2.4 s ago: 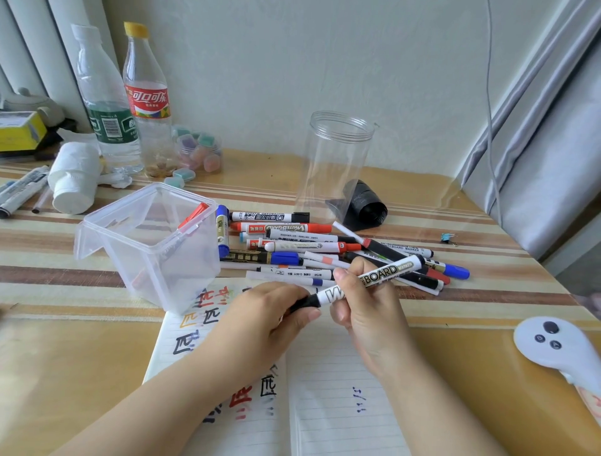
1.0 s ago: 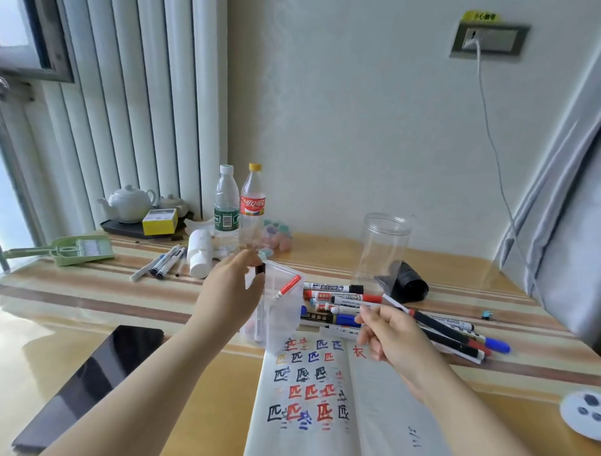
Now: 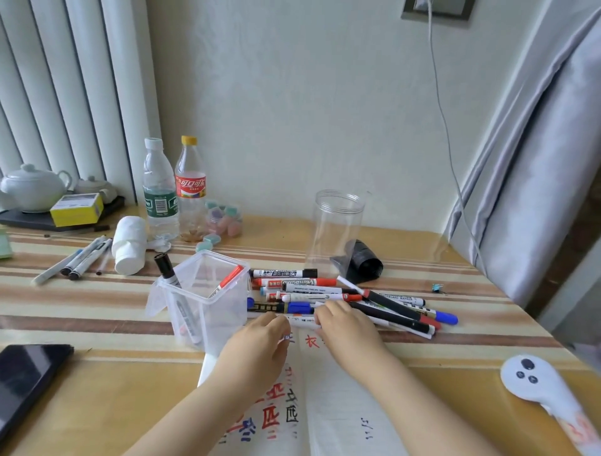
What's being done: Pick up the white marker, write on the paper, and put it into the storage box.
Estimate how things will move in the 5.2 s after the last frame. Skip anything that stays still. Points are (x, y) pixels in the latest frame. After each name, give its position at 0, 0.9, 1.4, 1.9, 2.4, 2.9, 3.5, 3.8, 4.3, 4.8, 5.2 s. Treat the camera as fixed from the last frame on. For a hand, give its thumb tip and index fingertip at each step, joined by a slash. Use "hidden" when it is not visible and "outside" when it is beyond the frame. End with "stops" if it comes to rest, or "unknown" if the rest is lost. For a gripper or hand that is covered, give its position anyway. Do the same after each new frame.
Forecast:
thin white marker with blue tip: (302, 323) (324, 362) (322, 380) (377, 350) (387, 323) (377, 331) (381, 333) (380, 333) (381, 333) (396, 320) (387, 317)
left hand: (289, 328)/(290, 325) (322, 355)/(313, 355) (315, 370)/(307, 387) (322, 336)/(320, 336) (340, 360)/(339, 364) (339, 361)/(339, 366) (339, 362)/(340, 363) (339, 362)/(340, 363) (339, 363)/(339, 362) (332, 330)/(335, 334) (328, 335)/(331, 340)
right hand: (321, 353)/(318, 331) (325, 377)/(324, 368) (314, 378)/(319, 385) (360, 329)/(357, 312) (362, 306)/(355, 322) (347, 322)/(363, 335) (352, 326)/(367, 337) (350, 327)/(365, 339) (353, 327)/(369, 338) (357, 308)/(375, 324) (340, 313)/(362, 332)

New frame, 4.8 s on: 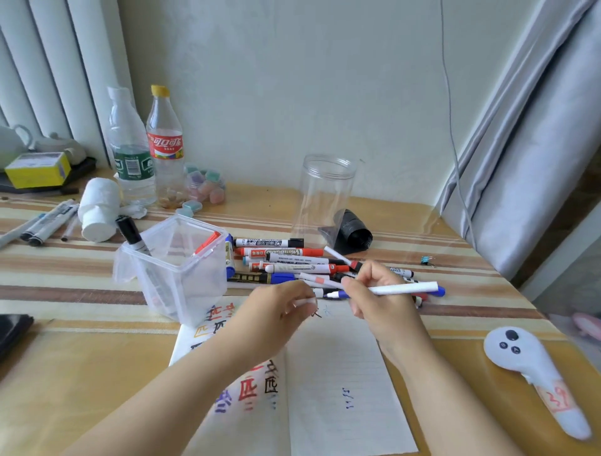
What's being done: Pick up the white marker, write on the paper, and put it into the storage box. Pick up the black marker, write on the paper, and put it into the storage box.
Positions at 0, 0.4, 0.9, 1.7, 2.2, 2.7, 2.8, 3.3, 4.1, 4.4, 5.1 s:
thin white marker with blue tip: (383, 291) (374, 289) (279, 292) hidden hidden hidden hidden hidden hidden hidden hidden
white marker with black cap and black print: (298, 291) (298, 291) (298, 291) (298, 291) (299, 291) (322, 265) (336, 269) (351, 338) (384, 314) (395, 287) (384, 300)
left hand: (315, 301)/(318, 304) (309, 306)/(311, 311) (212, 316)/(215, 332) (130, 228)/(146, 215) (264, 305)/(273, 288) (289, 293)/(290, 285) (311, 295)/(308, 288) (320, 344)/(311, 339) (303, 315)/(294, 306) (325, 308)/(319, 303) (316, 331)/(318, 327)
right hand: (342, 278)/(360, 295) (322, 282)/(345, 303) (216, 297)/(251, 313) (292, 251)/(299, 278) (316, 294)/(308, 284) (324, 273)/(322, 274) (326, 281)/(322, 276) (318, 357)/(313, 325) (372, 287)/(369, 272) (357, 277)/(351, 281) (347, 292)/(352, 301)

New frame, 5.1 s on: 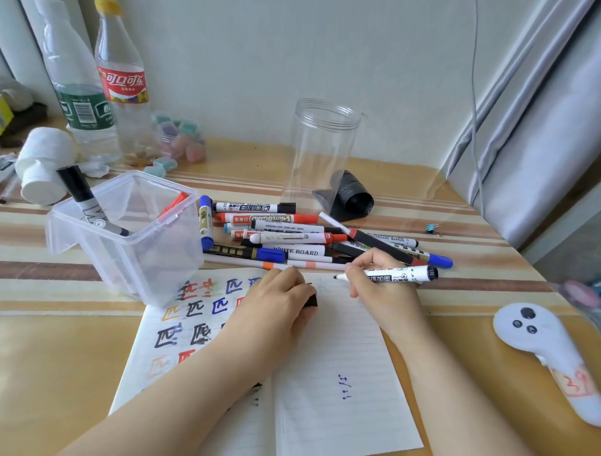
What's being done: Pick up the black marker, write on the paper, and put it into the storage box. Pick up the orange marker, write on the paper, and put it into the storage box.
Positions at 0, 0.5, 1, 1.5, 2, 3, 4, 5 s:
white marker with black cap and black print: (389, 275) (384, 274) (384, 275) (389, 274) (409, 274) (309, 255) (111, 211) (134, 220)
thin white marker with orange tip: (246, 262) (246, 262) (246, 262) (246, 262) (246, 262) hidden hidden (265, 266)
left hand: (309, 311)/(312, 306) (313, 311)/(314, 305) (310, 313)/(311, 309) (311, 310)/(311, 306) (316, 299)/(316, 297) (232, 304)/(228, 322) (75, 193)/(68, 168) (257, 274)/(263, 264)
right hand: (346, 265)/(351, 276) (346, 268)/(362, 284) (346, 269)/(362, 285) (353, 268)/(368, 284) (366, 262)/(382, 282) (226, 261)/(277, 300) (215, 194)/(202, 217) (276, 263)/(280, 263)

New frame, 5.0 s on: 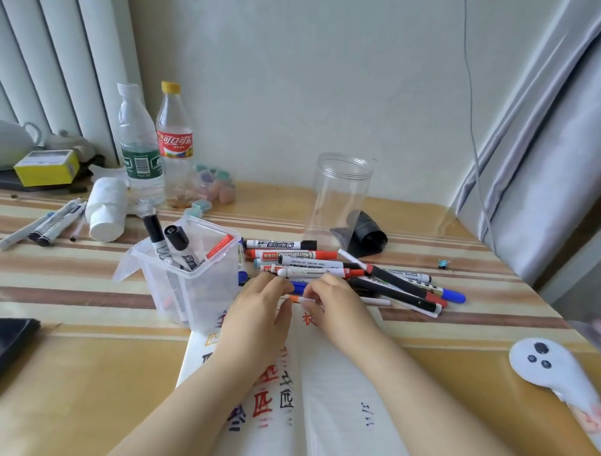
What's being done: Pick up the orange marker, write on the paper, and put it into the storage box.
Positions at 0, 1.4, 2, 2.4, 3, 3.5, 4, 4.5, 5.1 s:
thin white marker with orange tip: (291, 298) (321, 370) (409, 346) (416, 288) (418, 311) (412, 314) (413, 313) (416, 314) (452, 302)
left hand: (286, 305)/(291, 296) (320, 366)/(308, 386) (319, 321)/(316, 327) (360, 320)/(358, 323) (363, 349)/(367, 353) (363, 346)/(366, 350) (364, 347)/(367, 351) (364, 348)/(367, 353) (357, 298)/(358, 304)
right hand: (301, 296)/(304, 296) (321, 390)/(321, 388) (390, 327)/(396, 271) (397, 301)/(382, 286) (380, 295)/(398, 314) (378, 301)/(396, 319) (378, 303)/(396, 320) (379, 302)/(400, 319) (399, 279)/(419, 302)

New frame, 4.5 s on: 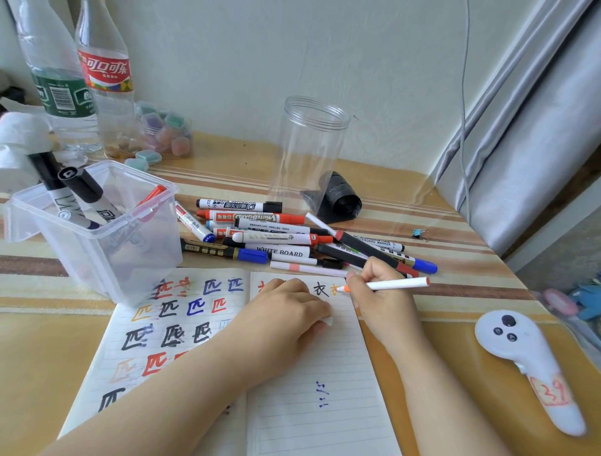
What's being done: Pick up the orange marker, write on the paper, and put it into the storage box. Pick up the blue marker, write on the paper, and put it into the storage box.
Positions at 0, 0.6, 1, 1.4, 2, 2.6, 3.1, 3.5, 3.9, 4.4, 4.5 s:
thin white marker with orange tip: (386, 285) (425, 272) (400, 269) (299, 270) (93, 187) (44, 200) hidden hidden hidden hidden hidden
black and gold marker with blue cap: (224, 252) (224, 252) (224, 252) (224, 252) (224, 252) (224, 252) (224, 252) (225, 245) (211, 232) (312, 251) (301, 264)
left hand: (325, 322)/(329, 326) (318, 267)/(320, 274) (280, 282)/(275, 289) (184, 300)/(186, 318) outside outside/(28, 114) (199, 231)/(204, 226) (227, 268)/(229, 268) (223, 269)/(227, 273) (273, 250)/(273, 251) (272, 256)/(271, 257)
right hand: (347, 272)/(368, 290) (369, 246)/(390, 273) (317, 242)/(357, 290) (188, 248)/(251, 288) (91, 187)/(124, 223) (220, 196)/(212, 226) (285, 251)/(282, 257) (240, 253)/(234, 248) (249, 246)/(246, 234) (293, 262)/(289, 286) (297, 265)/(303, 274)

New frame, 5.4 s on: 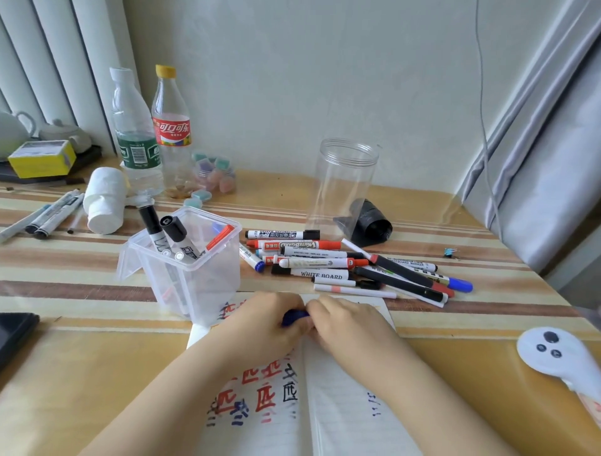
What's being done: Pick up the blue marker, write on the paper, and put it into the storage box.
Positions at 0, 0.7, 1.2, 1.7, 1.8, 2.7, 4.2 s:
black and gold marker with blue cap: (315, 318) (354, 306) (389, 286) (364, 313) (360, 313) (358, 321) (418, 292)
left hand: (312, 311)/(301, 319) (294, 293)/(289, 299) (300, 313)/(294, 308) (298, 318)/(295, 307) (298, 320)/(296, 308) (301, 320)/(297, 307) (310, 289)/(312, 289)
right hand: (325, 339)/(320, 326) (342, 307)/(342, 249) (353, 269)/(348, 271) (327, 307)/(333, 313) (324, 309)/(337, 320) (323, 315)/(341, 328) (356, 270)/(372, 287)

